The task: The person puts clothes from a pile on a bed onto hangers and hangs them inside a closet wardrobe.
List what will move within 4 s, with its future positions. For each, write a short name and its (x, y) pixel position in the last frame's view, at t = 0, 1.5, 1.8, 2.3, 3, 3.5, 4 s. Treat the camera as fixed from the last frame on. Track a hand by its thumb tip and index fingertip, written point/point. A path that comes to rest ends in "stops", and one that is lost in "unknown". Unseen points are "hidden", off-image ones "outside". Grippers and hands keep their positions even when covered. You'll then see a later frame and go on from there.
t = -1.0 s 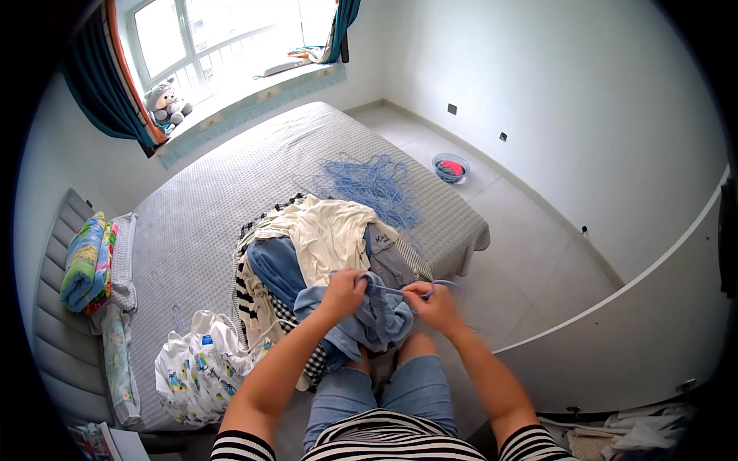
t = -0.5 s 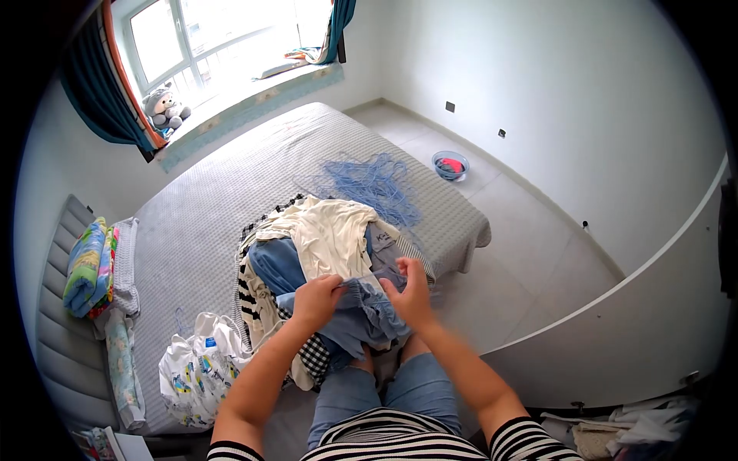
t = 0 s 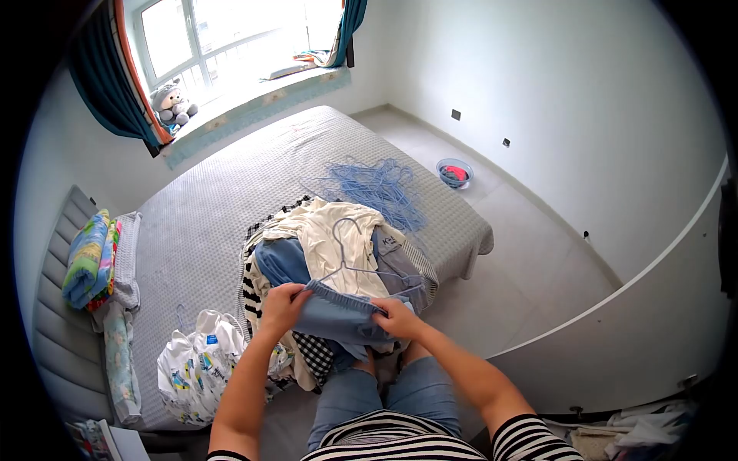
light blue pants: (346, 320) (209, 395) (197, 370) stops
blue wire hanger: (345, 269) (173, 350) (182, 322) stops
cream shirt: (337, 240) (337, 240) (337, 240) (337, 240) (335, 262) (360, 319) (350, 317)
left hand: (309, 292)/(307, 288) (142, 399)/(148, 396) (168, 371)/(152, 368) (259, 329)/(243, 308) (316, 292)/(314, 288) (330, 287)/(327, 267) (281, 282)/(279, 252)
right hand: (371, 319)/(366, 311) (204, 348)/(202, 349) (209, 326)/(212, 318) (274, 302)/(264, 290) (367, 276)/(365, 264) (374, 281)/(379, 273) (401, 271)/(401, 252)

